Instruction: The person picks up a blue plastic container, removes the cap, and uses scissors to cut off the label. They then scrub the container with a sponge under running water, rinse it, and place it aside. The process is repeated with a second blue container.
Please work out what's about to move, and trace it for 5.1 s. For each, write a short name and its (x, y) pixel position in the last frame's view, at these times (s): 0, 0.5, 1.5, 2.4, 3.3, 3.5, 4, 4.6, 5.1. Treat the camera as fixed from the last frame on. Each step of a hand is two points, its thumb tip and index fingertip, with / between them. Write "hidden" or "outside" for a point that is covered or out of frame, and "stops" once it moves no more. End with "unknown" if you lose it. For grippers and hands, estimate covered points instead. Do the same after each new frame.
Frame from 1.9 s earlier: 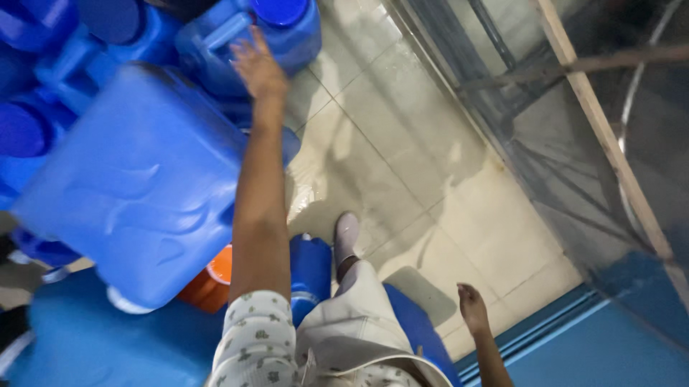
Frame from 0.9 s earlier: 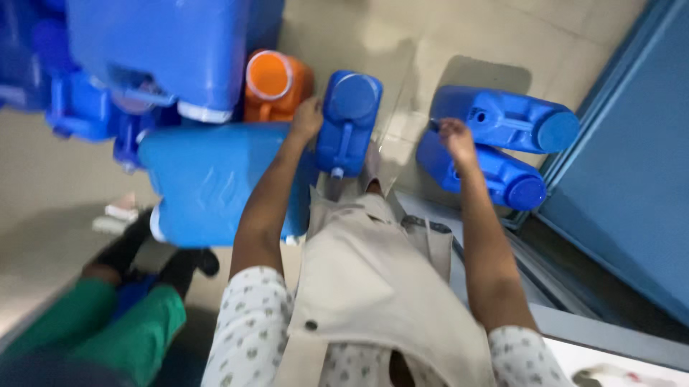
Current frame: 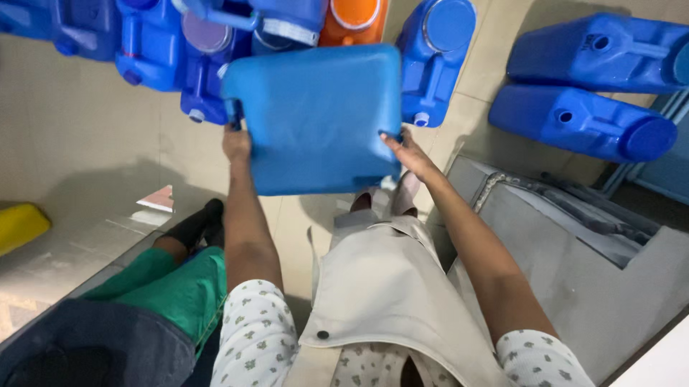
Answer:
light blue plastic water container: (312, 120) (384, 132) outside outside outside outside outside outside outside
large round blue cap: (369, 232) (291, 185) outside outside outside outside outside outside outside
small blue spout cap: (223, 71) (291, 81) hidden outside outside outside outside outside outside
left hand: (240, 129)/(232, 118) (307, 132)/(303, 130) unknown
right hand: (385, 138)/(397, 129) (442, 166)/(483, 146) outside outside outside outside outside outside outside

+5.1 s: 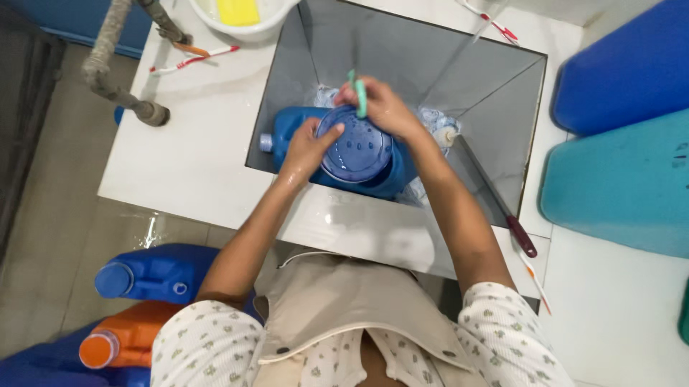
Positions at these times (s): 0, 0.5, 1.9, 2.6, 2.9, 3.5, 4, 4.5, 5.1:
light blue plastic water container: (334, 156) (334, 156) (334, 156) (334, 156) (334, 156) (334, 156) (334, 156) (334, 156) (410, 190)
large round blue cap: (354, 145) (327, 128) (322, 155) (322, 147) (324, 147) (314, 149) (266, 106) (214, 124) (224, 127)
small blue spout cap: (266, 142) (266, 142) (266, 142) (266, 142) (266, 142) (266, 142) (266, 142) (266, 142) (360, 184)
scissors with mint green handles: (357, 88) (346, 171) (347, 194) (345, 190) (356, 160) (334, 121) (407, 81) (291, 158) (415, 169)
white and blue printed cap seal strip: (355, 177) (325, 108) (320, 132) (323, 138) (325, 137) (310, 145) (357, 113) hidden hidden
left hand: (341, 135)/(330, 138) (332, 132)/(327, 114) (324, 152)/(320, 133) (328, 161)/(324, 135) (323, 156)/(319, 130) (321, 158)/(313, 135) (257, 133)/(239, 109) (240, 149)/(232, 134) (372, 192)/(371, 174)
right hand: (346, 92)/(341, 93) (362, 161)/(348, 193) (375, 178)/(354, 210) (364, 181)/(350, 210) (345, 168)/(362, 147) (341, 126)/(345, 111) (421, 87)/(426, 82) (301, 165)/(314, 155) (414, 178)/(425, 172)

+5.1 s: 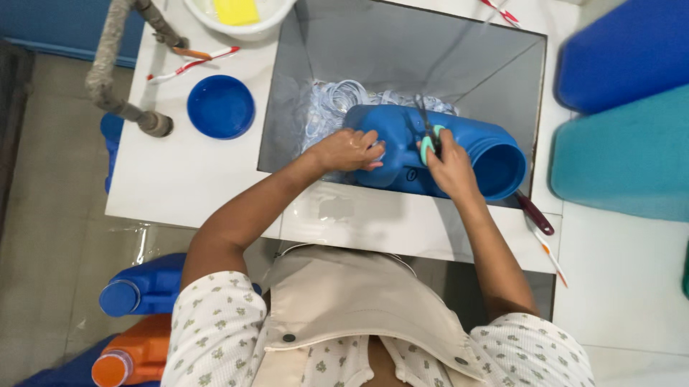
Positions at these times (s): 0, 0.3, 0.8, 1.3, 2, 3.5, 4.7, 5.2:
light blue plastic water container: (425, 151) (439, 148) (443, 152) (449, 148) (447, 151) (447, 151) (447, 151) (460, 153)
small blue spout cap: (374, 149) (380, 149) (391, 151) (406, 149) (373, 126) (343, 127) hidden (209, 94)
scissors with mint green handles: (427, 131) (438, 130) (453, 131) (462, 135) (417, 159) (370, 117) outside outside
yellow and green sponge: (236, 11) (236, 11) (236, 11) (236, 11) (236, 11) (236, 11) (236, 11) outside
left hand: (381, 163)/(379, 144) (380, 134)/(363, 160) (370, 171)/(391, 147) (392, 165)/(415, 140) (380, 144)/(368, 115) (347, 142)/(344, 113) (250, 101)/(250, 94) (432, 166)/(451, 133)
right hand: (424, 144)/(436, 137) (430, 144)/(441, 136) (441, 146)/(447, 140) (442, 145)/(431, 149) (419, 165)/(397, 187) (362, 132)/(365, 116) outside (248, 20)/outside

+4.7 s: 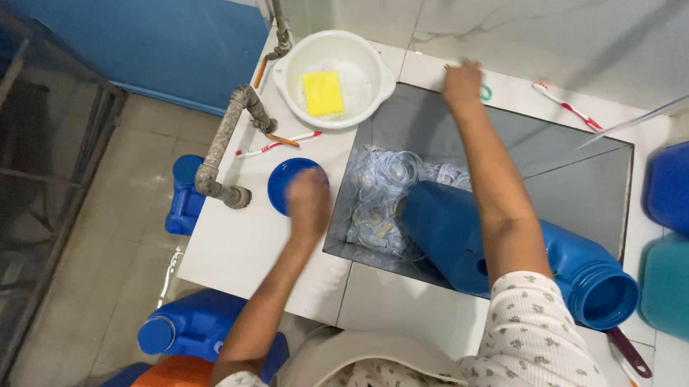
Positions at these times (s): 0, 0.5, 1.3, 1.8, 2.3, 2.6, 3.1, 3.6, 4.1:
light blue plastic water container: (517, 249) (528, 263) (450, 219) (434, 190) (435, 178) (407, 187) (402, 184) (399, 182) (416, 181)
yellow and green sponge: (323, 92) (357, 87) (488, 197) (516, 131) (453, 195) (422, 226) (411, 202) (419, 189) (443, 191)
left hand: (324, 188)/(325, 181) (503, 287)/(527, 255) (473, 228)/(451, 209) (436, 191)/(410, 184) (417, 167)/(396, 171) (373, 162)/(355, 173) (367, 162)/(351, 177) (366, 161)/(350, 175) (385, 157)/(374, 170)
right hand: (445, 73)/(450, 74) (331, 103)/(336, 77) (483, 202)/(488, 183) (513, 140)/(519, 127) (413, 200)/(411, 187) (411, 237)/(413, 219) (409, 222)/(411, 206) (404, 216)/(415, 189) (423, 212)/(439, 189)

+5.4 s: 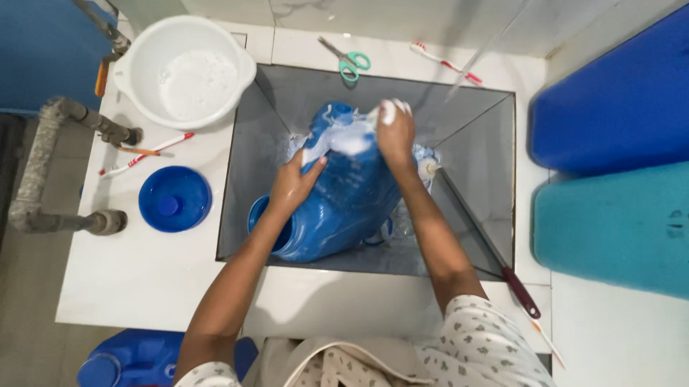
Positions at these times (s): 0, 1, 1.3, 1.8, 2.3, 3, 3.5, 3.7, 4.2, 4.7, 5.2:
light blue plastic water container: (334, 193) (314, 183) (318, 180) (316, 174) (349, 166) (384, 163) (388, 161) (396, 159) (390, 166) (384, 160) (385, 156)
yellow and green sponge: (390, 110) (314, 130) (359, 196) (374, 185) (355, 173) (474, 113) (409, 147) (502, 91) (476, 89) (447, 87) (467, 86)
left hand: (324, 160)/(313, 146) (254, 144)/(258, 158) (258, 143)/(262, 160) (258, 139)/(263, 150) (334, 127)/(314, 103) (402, 136)/(369, 147) (403, 140)/(376, 144) (413, 151)/(388, 148) (414, 154)/(392, 149) (392, 131)/(367, 133) (400, 133)/(375, 130)
right hand: (381, 104)/(380, 102) (312, 145)/(326, 129) (347, 205)/(360, 187) (359, 188)/(382, 171) (357, 190)/(351, 166) (467, 118)/(477, 111) (412, 151)/(424, 137) (498, 97)/(506, 91) (400, 82)/(414, 94) (457, 97)/(431, 64) (474, 71)/(467, 73)

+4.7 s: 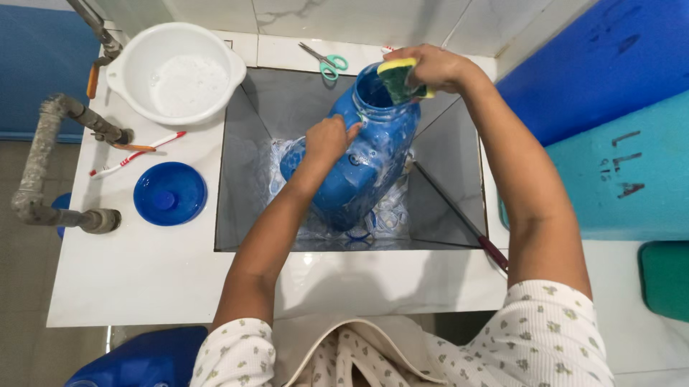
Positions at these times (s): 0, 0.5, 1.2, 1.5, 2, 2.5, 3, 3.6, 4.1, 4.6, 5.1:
light blue plastic water container: (355, 153) (356, 148) (382, 144) (378, 141) (337, 163) (312, 183) (308, 172) (322, 170) (330, 163) (359, 158) (374, 156)
yellow and green sponge: (402, 78) (419, 80) (405, 70) (413, 84) (406, 70) (343, 125) (282, 112) (170, 88) stops
left hand: (360, 125)/(338, 130) (367, 125)/(344, 126) (409, 113)/(409, 92) (387, 99)/(389, 89) (299, 162)/(288, 149) (257, 196)/(246, 192) (257, 186)/(246, 181) (279, 173)/(270, 166) (301, 156)/(291, 151) (357, 144)/(349, 129) (403, 130)/(406, 109)
right hand: (411, 86)/(387, 62) (422, 69)/(417, 71) (419, 64)/(405, 63) (421, 74)/(412, 79) (400, 76)/(386, 52) (336, 152)/(333, 136) (360, 138)/(358, 142) (219, 74)/(205, 52) (393, 72)/(384, 76) (411, 63)/(402, 69) (412, 67)/(401, 72)

